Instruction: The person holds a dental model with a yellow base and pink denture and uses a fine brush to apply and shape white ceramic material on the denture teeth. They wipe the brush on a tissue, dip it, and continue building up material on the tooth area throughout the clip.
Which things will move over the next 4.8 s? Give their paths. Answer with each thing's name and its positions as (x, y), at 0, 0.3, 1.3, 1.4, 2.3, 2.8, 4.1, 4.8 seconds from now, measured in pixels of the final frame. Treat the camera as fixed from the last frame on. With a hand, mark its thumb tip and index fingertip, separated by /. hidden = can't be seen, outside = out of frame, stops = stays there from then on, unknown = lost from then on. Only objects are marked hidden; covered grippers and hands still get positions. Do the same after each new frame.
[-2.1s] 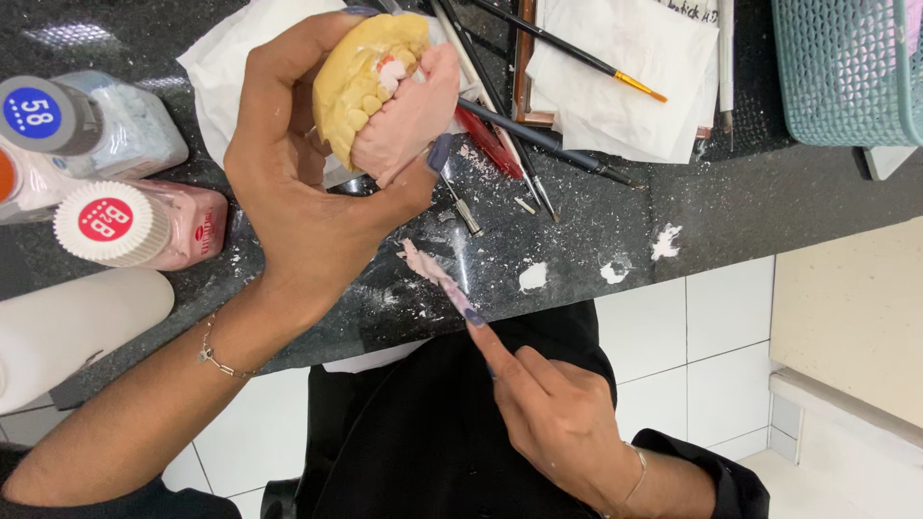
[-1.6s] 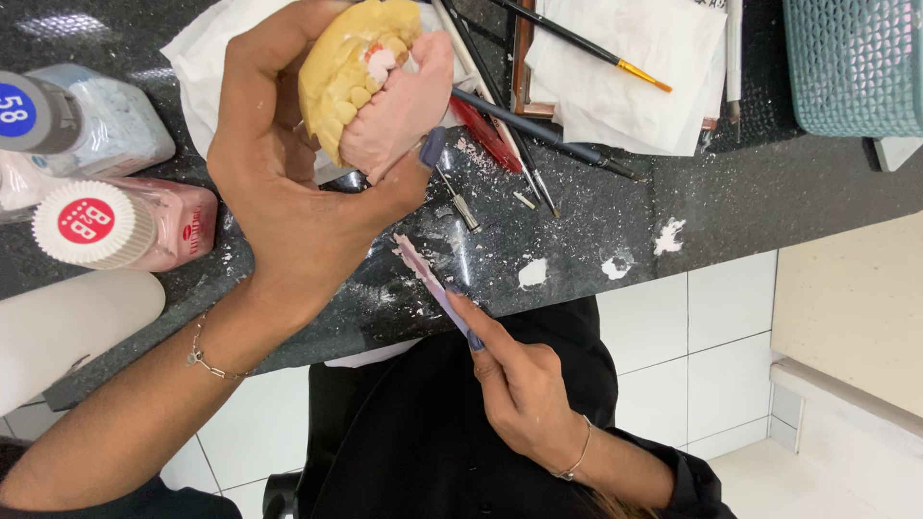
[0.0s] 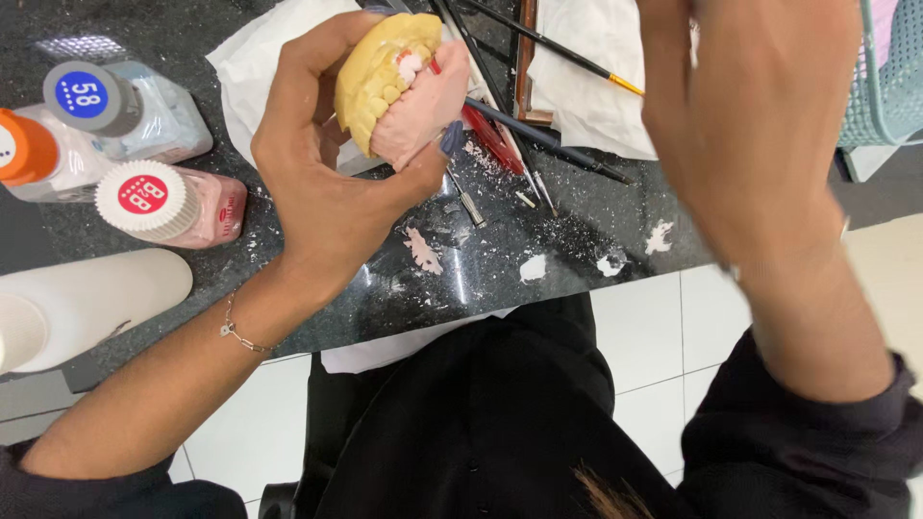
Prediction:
yellow and pink dental model: (401, 89) (395, 79) (402, 92) (400, 90) (397, 97) (387, 139) (335, 100) (389, 96)
purple mixing spatula: hidden (483, 285) (456, 298) (458, 296) (453, 280) (445, 292) (455, 296) (423, 275)
left hand: (436, 140)/(373, 41) (431, 124)/(362, 34) (434, 137)/(369, 47) (432, 143)/(372, 53) (429, 142)/(367, 59) (417, 150)/(376, 131) (366, 168)/(324, 90) (416, 143)/(356, 61)
right hand: outside/(671, 4) (531, 312)/(525, 289) (499, 342)/(463, 294) (517, 347)/(480, 300) (483, 336)/(473, 288) (501, 340)/(469, 306) (496, 343)/(499, 310) (467, 338)/(445, 289)

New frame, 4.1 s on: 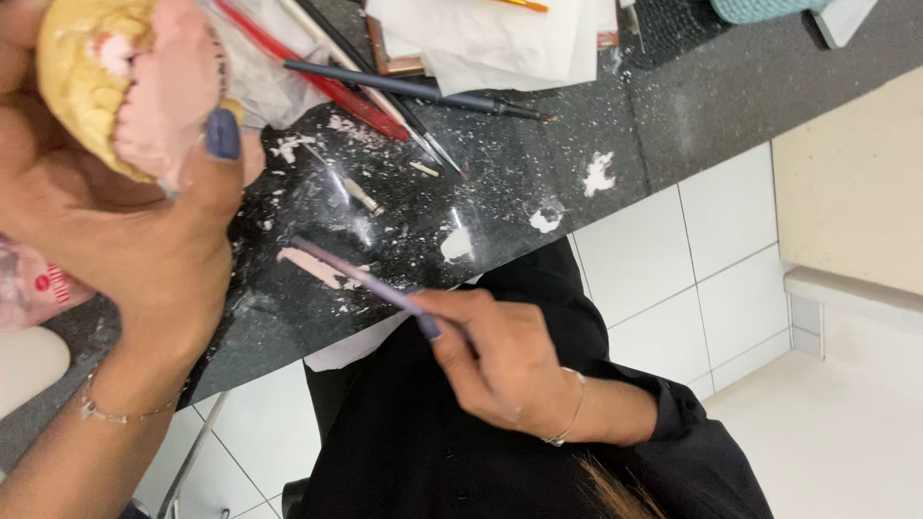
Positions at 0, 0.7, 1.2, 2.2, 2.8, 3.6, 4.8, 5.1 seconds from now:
yellow and pink dental model: (137, 87) (181, 67) (168, 60) (126, 39) (142, 61) (143, 67) (151, 75) (155, 76)
purple mixing spatula: (372, 284) (337, 265) (362, 271) (384, 270) (397, 270) (320, 283) (418, 265) (367, 260)
left hand: (217, 161)/(119, 77) (254, 119)/(97, 30) (241, 107)/(71, 20) (221, 96)/outside (229, 94)/(61, 30) (226, 101)/(70, 30) (235, 113)/(81, 41) (240, 117)/(83, 42)
right hand: (434, 323)/(423, 289) (409, 321)/(360, 278) (449, 316)/(405, 273) outside (436, 311)/(417, 269) (384, 329)/(338, 297) (460, 306)/(428, 253) (425, 305)/(388, 266)

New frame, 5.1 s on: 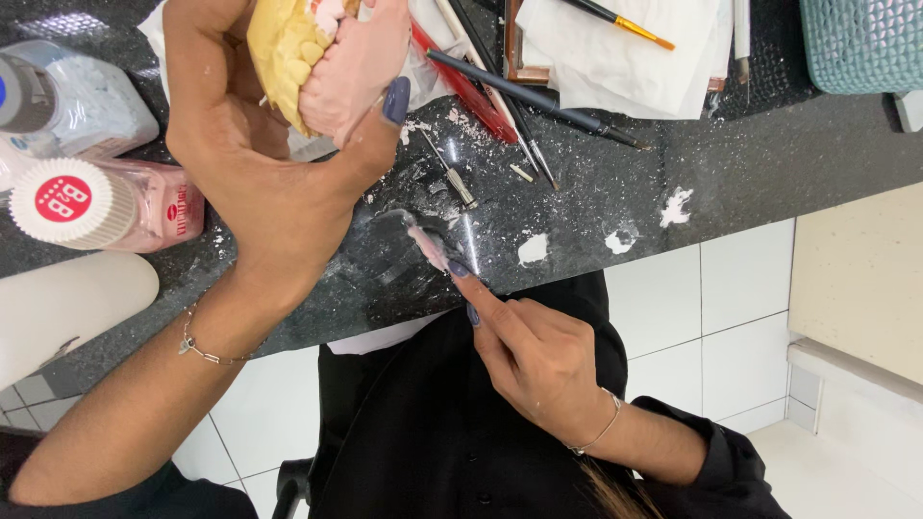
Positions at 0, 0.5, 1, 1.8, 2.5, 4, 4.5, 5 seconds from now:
yellow and pink dental model: (327, 63) (334, 66) (332, 59) (319, 44) (332, 55) (354, 56) (361, 60) (371, 67)
purple mixing spatula: (444, 262) (456, 298) (451, 286) (523, 214) (531, 207) stops
gray-blue handled ceramic brush: (529, 98) (529, 98) (529, 98) (529, 98) (529, 98) hidden (733, 42) (644, 147)
black brush with orange tip: (603, 13) (603, 13) (603, 13) (603, 13) outside outside stops
left hand: (382, 111)/(284, 24) (383, 107)/(292, 19) (380, 106)/(285, 20) (371, 98)/outside (381, 117)/outside (403, 119)/outside (409, 124)/outside (412, 132)/outside
right hand: (485, 315)/(466, 272) (515, 333)/(487, 304) (514, 323)/(483, 291) (562, 219)/(582, 187) outside unknown

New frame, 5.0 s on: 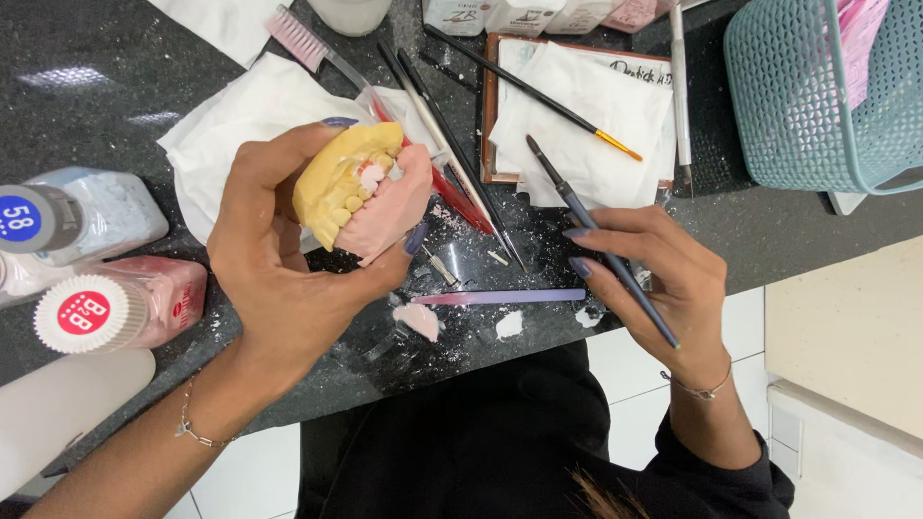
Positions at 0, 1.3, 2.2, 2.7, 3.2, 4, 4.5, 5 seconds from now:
yellow and pink dental model: (362, 192) (442, 255) (477, 291) (440, 237) (417, 210) (416, 214) (457, 317) (455, 321)
gray-blue handled ceramic brush: (601, 245) (669, 239) (667, 238) (669, 330) (592, 318) (597, 285) (687, 296) (671, 306)
left hand: (397, 238)/(328, 136) (463, 301)/(432, 219) (456, 330)/(483, 276) (446, 275)/(426, 195) (443, 248)/(391, 164) (440, 263)/(401, 160) (463, 351)/(465, 257) (464, 362)/(464, 263)
right hand: (598, 262)/(598, 238) (661, 216)/(654, 207) (632, 204)/(651, 208) (622, 294)/(617, 275) (533, 326)/(522, 314) (572, 313)/(558, 310) (666, 328)/(624, 318) (665, 328)/(628, 306)

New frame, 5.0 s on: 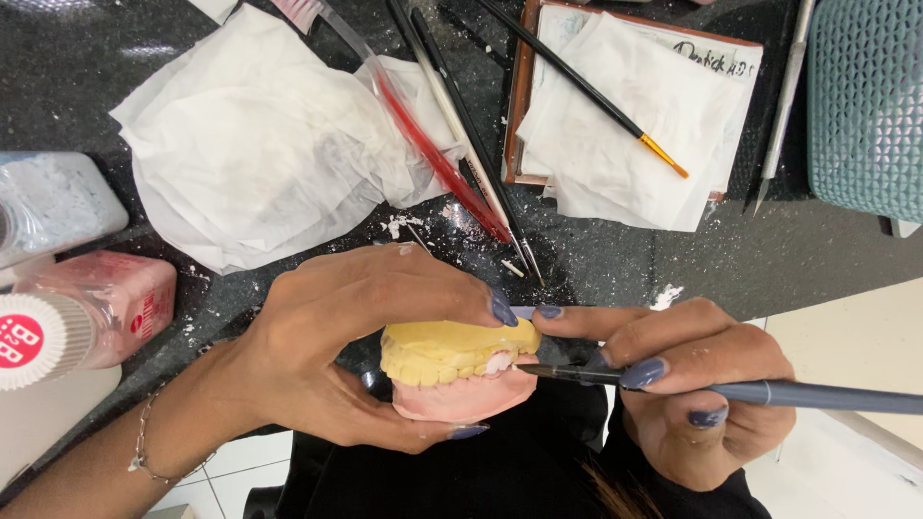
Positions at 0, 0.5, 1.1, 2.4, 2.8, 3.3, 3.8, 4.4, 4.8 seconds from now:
yellow and pink dental model: (460, 369) (467, 368) (466, 362) (465, 363) (466, 351) (416, 249) (417, 255) (454, 318) (452, 322)
gray-blue handled ceramic brush: (728, 389) (727, 439) (721, 442) (713, 445) (734, 423) (612, 401) (592, 372) (683, 419) (678, 420)
left hand: (467, 411)/(476, 306) (463, 411)/(469, 316) (459, 405)/(463, 308) (464, 405)/(459, 315) (463, 386)/(447, 295) (432, 295)/(366, 207) (437, 303)/(371, 216) (473, 359)/(424, 290) (477, 367)/(428, 293)
right hand: (709, 396)/(663, 357) (676, 412)/(680, 388) (664, 416)/(671, 392) (662, 417)/(665, 392) (695, 414)/(709, 383) (534, 374)/(525, 360) (539, 371)/(528, 356) (620, 397)/(634, 376) (605, 390)/(626, 373)

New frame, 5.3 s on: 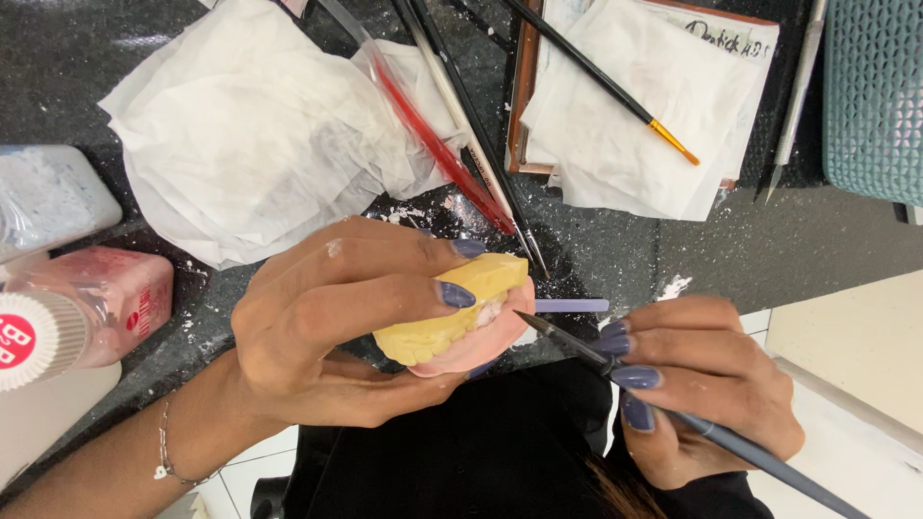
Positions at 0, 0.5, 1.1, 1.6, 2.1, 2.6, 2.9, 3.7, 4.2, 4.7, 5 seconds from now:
gray-blue handled ceramic brush: (689, 420) (669, 420) (646, 421) (648, 423) (645, 423) (651, 374) (649, 392) (632, 414) (626, 416) (623, 421) (612, 420)
left hand: (482, 358)/(432, 288) (478, 367)/(432, 289) (476, 365)/(430, 288) (477, 366)/(431, 289) (480, 364)/(429, 286) (475, 369)/(430, 280) (475, 363)/(427, 277) (479, 351)/(436, 281) (484, 338)/(435, 284) (477, 346)/(432, 289) (476, 346)/(433, 287)
right hand: (614, 386)/(638, 373) (594, 387)/(612, 372) (587, 390)/(607, 380) (582, 396)/(605, 387) (585, 397)/(605, 382) (629, 378)/(641, 344) (626, 398)/(633, 369) (599, 392)/(613, 372) (589, 399)/(614, 372) (594, 396)/(623, 377) (587, 395)/(606, 375)

